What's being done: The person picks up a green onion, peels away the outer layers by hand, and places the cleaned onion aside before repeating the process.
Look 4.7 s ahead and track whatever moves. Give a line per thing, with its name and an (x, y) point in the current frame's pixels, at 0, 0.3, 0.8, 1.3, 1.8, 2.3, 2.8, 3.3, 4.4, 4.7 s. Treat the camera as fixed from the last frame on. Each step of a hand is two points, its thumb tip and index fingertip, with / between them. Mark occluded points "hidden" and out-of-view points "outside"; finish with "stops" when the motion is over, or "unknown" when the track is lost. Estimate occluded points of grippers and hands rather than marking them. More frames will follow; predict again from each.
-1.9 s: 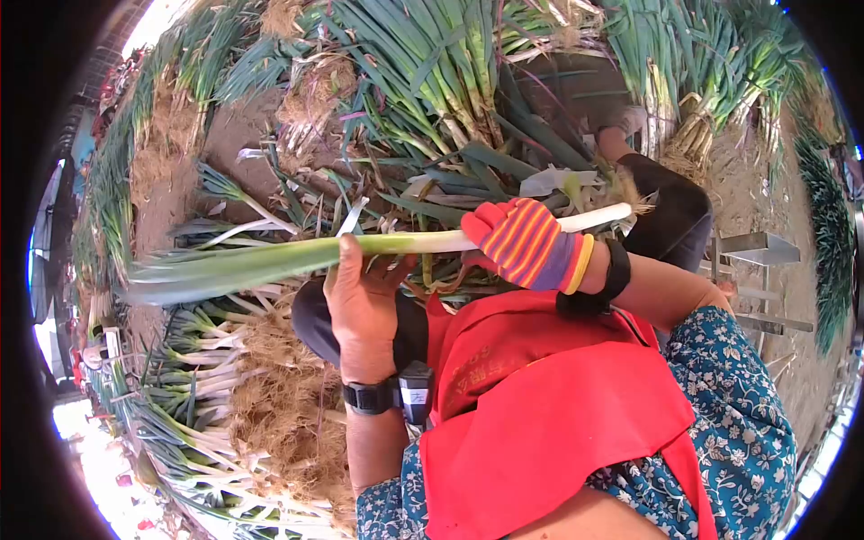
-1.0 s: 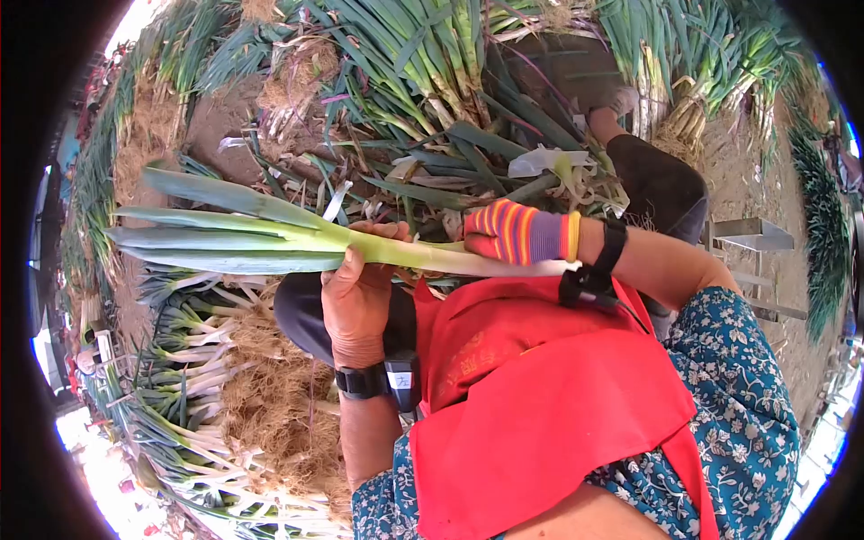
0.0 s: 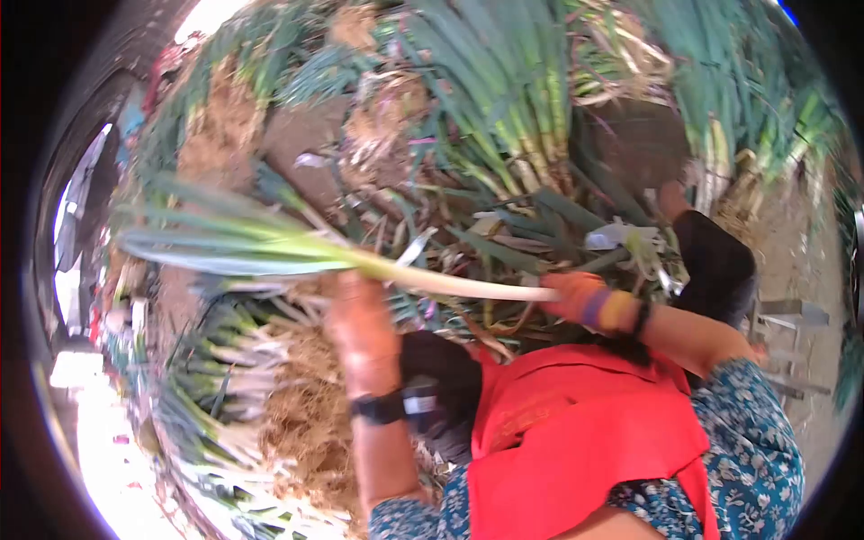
green onion: (358, 262) (278, 205) hidden hidden hidden hidden hidden hidden hidden hidden
green onion: hidden hidden (510, 140) (496, 88) (488, 164) (461, 193) (425, 207) (449, 181) (491, 107) (500, 132)
left hand: (361, 279)/(361, 270) (328, 242)/(333, 235) (499, 161)/(504, 162) (497, 124)/(491, 125) (461, 132)/(464, 125) (435, 159)/(427, 151) (386, 189)/(382, 177) (500, 209)/(497, 213) (584, 318)/(590, 311) (550, 257)/(548, 240)
right hand: (539, 312)/(538, 292) (502, 237)/(505, 226) (540, 197)/(554, 192) (575, 183)/(578, 162) (560, 233)/(548, 191) (515, 274)/(510, 243) (616, 278)/(618, 237) (564, 292)/(563, 273) (601, 261)/(580, 210) (590, 270)/(585, 220)

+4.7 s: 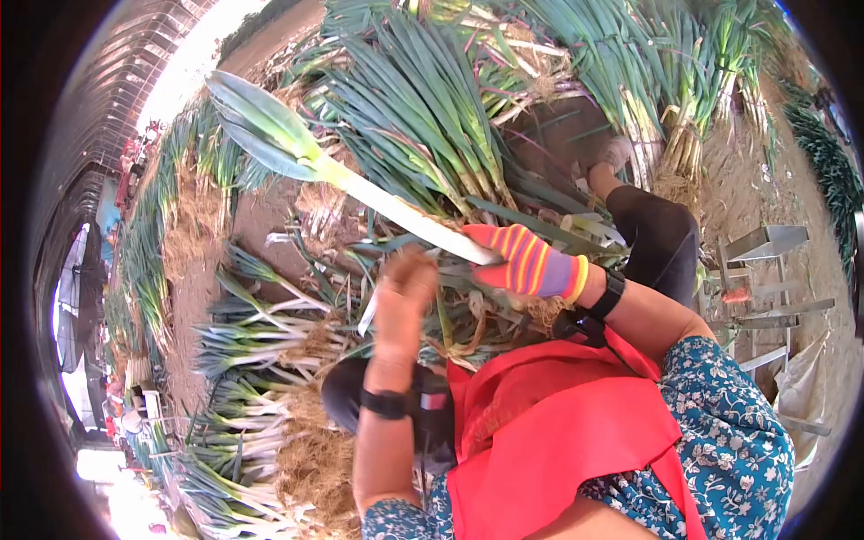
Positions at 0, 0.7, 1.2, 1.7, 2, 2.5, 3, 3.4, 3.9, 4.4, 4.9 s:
green onion: (365, 192) (310, 284) (299, 291) (310, 287) (307, 292) (316, 283) (317, 299) (319, 320) (308, 320) (311, 310) (319, 324)
left hand: (430, 274)/(433, 261) (330, 271)/(332, 268) (326, 282)/(318, 251) (328, 267)/(327, 244) (325, 270)/(326, 253) (350, 274)/(349, 252) (312, 284)/(324, 284) (278, 313)/(287, 318) (277, 313)/(288, 316) (286, 300)/(297, 304) (276, 314)/(287, 316)
right hand: (474, 275)/(457, 235) (397, 305)/(400, 269) (429, 269)/(439, 262) (427, 272)/(421, 251) (397, 283)/(395, 274) (405, 274)/(413, 262) (547, 246)/(553, 239) (525, 242)/(512, 221) (408, 303)/(381, 277) (430, 326)/(424, 321) (571, 283)/(569, 274)

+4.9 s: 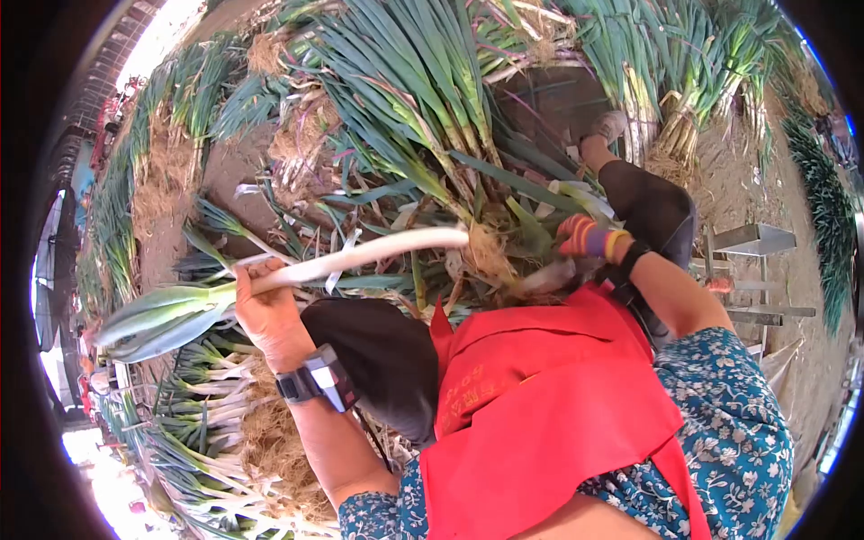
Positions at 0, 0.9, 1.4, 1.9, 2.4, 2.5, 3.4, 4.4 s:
green onion: (283, 278) (251, 268) (178, 302) hidden hidden hidden hidden hidden
slender green onion: (429, 185) (429, 185) (429, 185) (431, 162) (373, 159) (362, 180) (302, 225) (328, 185)
left hand: (237, 266)/(249, 269) (256, 250)/(261, 248) (168, 302)/(167, 295) (401, 165)/(398, 171) (398, 174)/(398, 172) (383, 188)/(381, 186) (304, 226)/(310, 221) (405, 240)/(406, 236)
right hand: (558, 250)/(556, 241) (525, 220)/(514, 199) (483, 193)/(489, 187) (452, 199)/(455, 205) (426, 200)/(411, 183) (410, 216)/(398, 200) (492, 276)/(491, 250) (497, 292)/(486, 281)

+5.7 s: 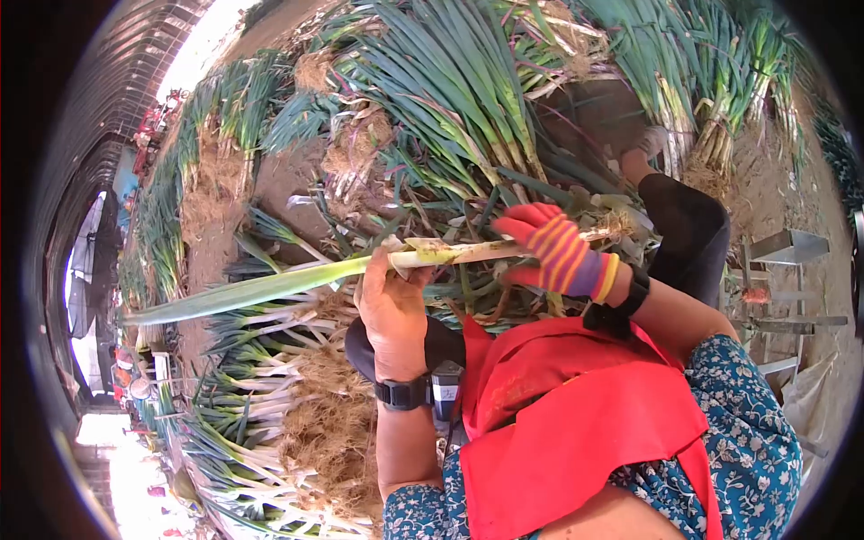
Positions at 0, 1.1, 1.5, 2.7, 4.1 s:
slender green onion: (371, 263) (359, 274) (366, 276) (405, 316) (312, 310)
left hand: (375, 253)/(389, 240) (316, 277)/(327, 268) (339, 272)/(346, 259) (443, 312)/(433, 300) (355, 282)/(363, 282)
right hand: (514, 271)/(502, 222) (607, 273)/(602, 255) (511, 259)/(509, 225) (537, 250)/(542, 242) (592, 204)/(591, 200)

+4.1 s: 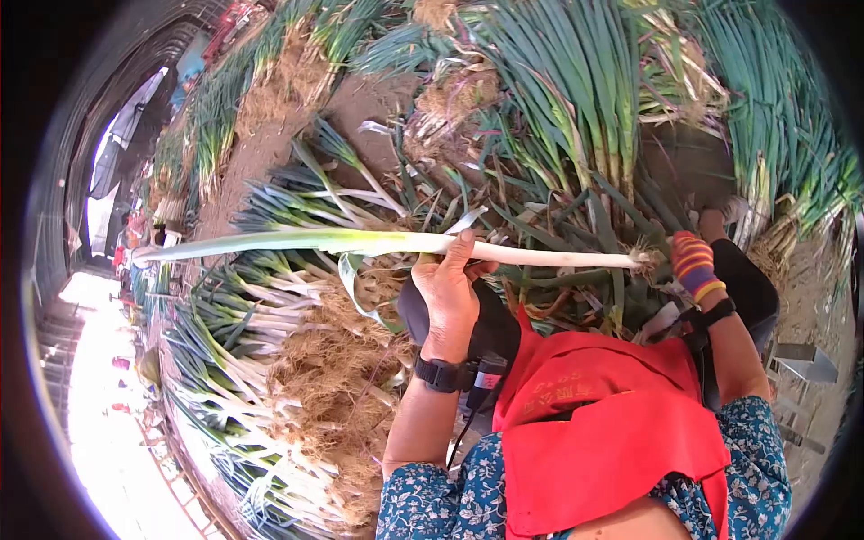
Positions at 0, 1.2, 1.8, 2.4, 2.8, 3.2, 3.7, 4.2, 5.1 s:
thick leafy green onion: hidden (619, 129) (519, 92) (479, 136) (447, 157) (476, 155) (495, 107) (511, 165) (521, 180)
left hand: (462, 231)/(467, 234) (581, 148)/(581, 148) (552, 84)/(532, 75) (477, 116)/(476, 114) (418, 136)/(426, 132) (474, 146)/(468, 128) (600, 204)/(592, 199) (486, 141)/(502, 142) (527, 165)/(529, 159)
right hand: (679, 247)/(679, 243) (623, 201)/(628, 188) (589, 196)/(591, 154) (629, 252)/(629, 220) (654, 253)/(657, 217) (601, 309)/(597, 294) (615, 242)/(626, 226) (644, 276)/(645, 254) (576, 210)/(576, 213)

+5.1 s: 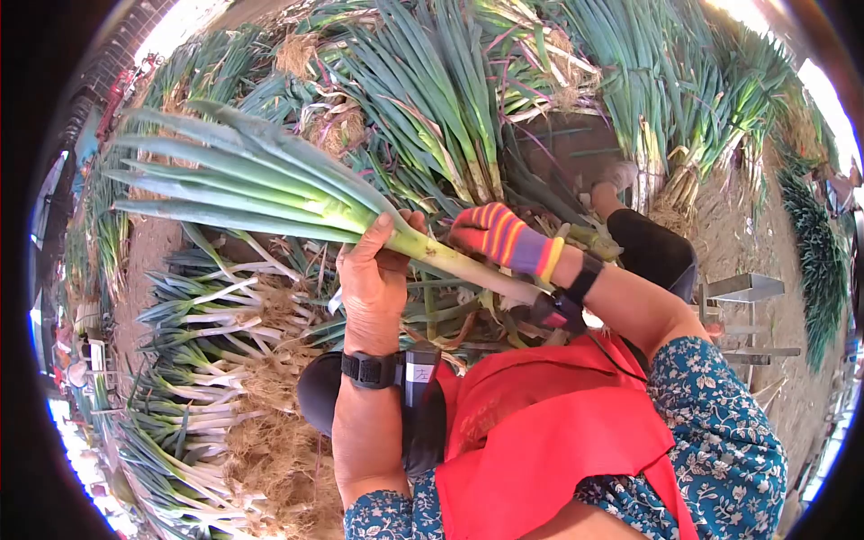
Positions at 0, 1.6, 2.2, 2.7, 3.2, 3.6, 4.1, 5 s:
thick leafy green onion: (385, 232) (365, 236) (368, 253) (362, 174) (412, 224) (418, 245) (382, 252) hidden
left hand: (386, 216)/(389, 207) (343, 213)/(378, 206) (319, 223)/(352, 213) (493, 265)/(489, 245) (408, 217)/(415, 223) (428, 227)/(428, 235) (411, 245)/(414, 258) (395, 192)/(398, 191)
right hand: (453, 242)/(454, 244) (564, 307)/(560, 304) (525, 338)/(519, 303) (500, 323)/(476, 285) (501, 268)/(490, 294) (593, 363)/(569, 355) (609, 275)/(608, 247) (495, 194)/(504, 192)

